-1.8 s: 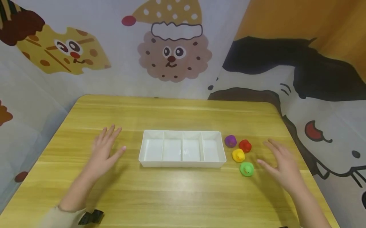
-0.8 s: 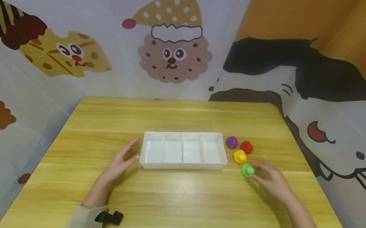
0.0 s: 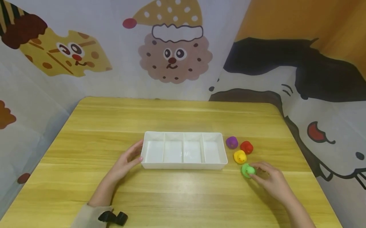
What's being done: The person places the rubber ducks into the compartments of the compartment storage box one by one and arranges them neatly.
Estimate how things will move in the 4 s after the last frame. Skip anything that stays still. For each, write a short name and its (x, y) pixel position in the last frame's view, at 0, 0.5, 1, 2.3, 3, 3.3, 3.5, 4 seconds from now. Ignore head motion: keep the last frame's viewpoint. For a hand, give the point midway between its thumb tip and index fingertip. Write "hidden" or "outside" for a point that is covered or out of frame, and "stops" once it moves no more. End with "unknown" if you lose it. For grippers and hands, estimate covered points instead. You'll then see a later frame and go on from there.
green rubber duck: (248, 170) (245, 164) (234, 154) (182, 145) (162, 145) (156, 146) (155, 147) (154, 149)
right hand: (251, 172) (248, 166) (238, 156) (183, 147) (161, 146) (155, 147) (153, 147) (152, 149)

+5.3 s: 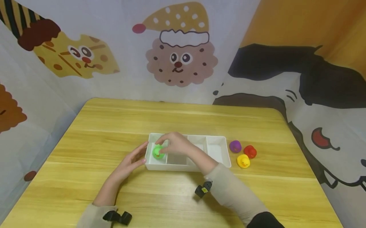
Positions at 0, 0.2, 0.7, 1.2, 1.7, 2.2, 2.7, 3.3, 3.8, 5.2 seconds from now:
yellow rubber duck: (244, 161) (244, 161) (244, 161) (244, 161) (244, 161) (244, 161) (244, 161) (244, 161) (243, 160) (211, 148)
right hand: (158, 149) (160, 148) (173, 146) (196, 150) (223, 157) (238, 163) (246, 163) (246, 163) (247, 161) (214, 151)

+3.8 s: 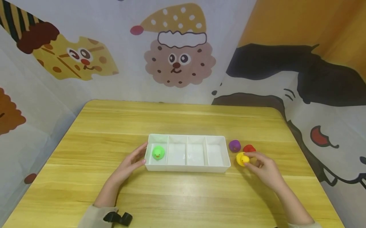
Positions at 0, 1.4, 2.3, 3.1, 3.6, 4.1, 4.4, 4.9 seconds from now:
yellow rubber duck: (242, 159) (209, 147) (184, 148) (177, 153) stops
right hand: (246, 161) (213, 150) (186, 150) (177, 154) (177, 153) (177, 154) (178, 152) (189, 148)

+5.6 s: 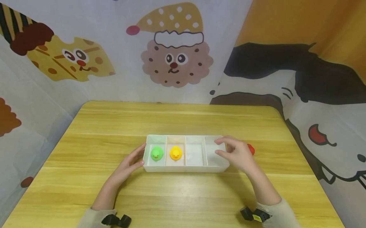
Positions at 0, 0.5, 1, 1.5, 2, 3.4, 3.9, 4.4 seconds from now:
red rubber duck: (250, 149) (250, 149) (250, 149) (248, 150) (249, 150) (246, 150) (235, 149) (221, 148)
right hand: (217, 148) (237, 150) (249, 151) (253, 150) (252, 151) (249, 151) (238, 151) (224, 151)

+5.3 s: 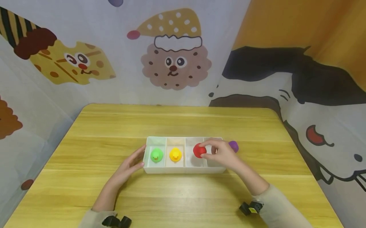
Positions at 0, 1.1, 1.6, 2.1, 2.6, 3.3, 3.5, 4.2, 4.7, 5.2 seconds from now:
red rubber duck: (200, 151) (194, 155) stops
right hand: (201, 152) (195, 156) (195, 156) (196, 155) (208, 151) (230, 148) (233, 147) (235, 147) stops

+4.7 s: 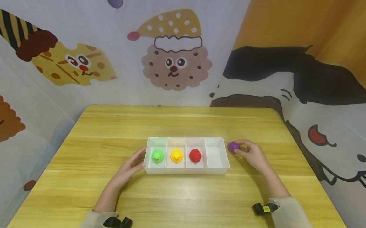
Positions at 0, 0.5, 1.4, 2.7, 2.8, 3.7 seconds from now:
purple rubber duck: (233, 148) (234, 147) (229, 145) (215, 154) (214, 155) (213, 156)
right hand: (236, 148) (237, 147) (232, 146) (217, 156) stops

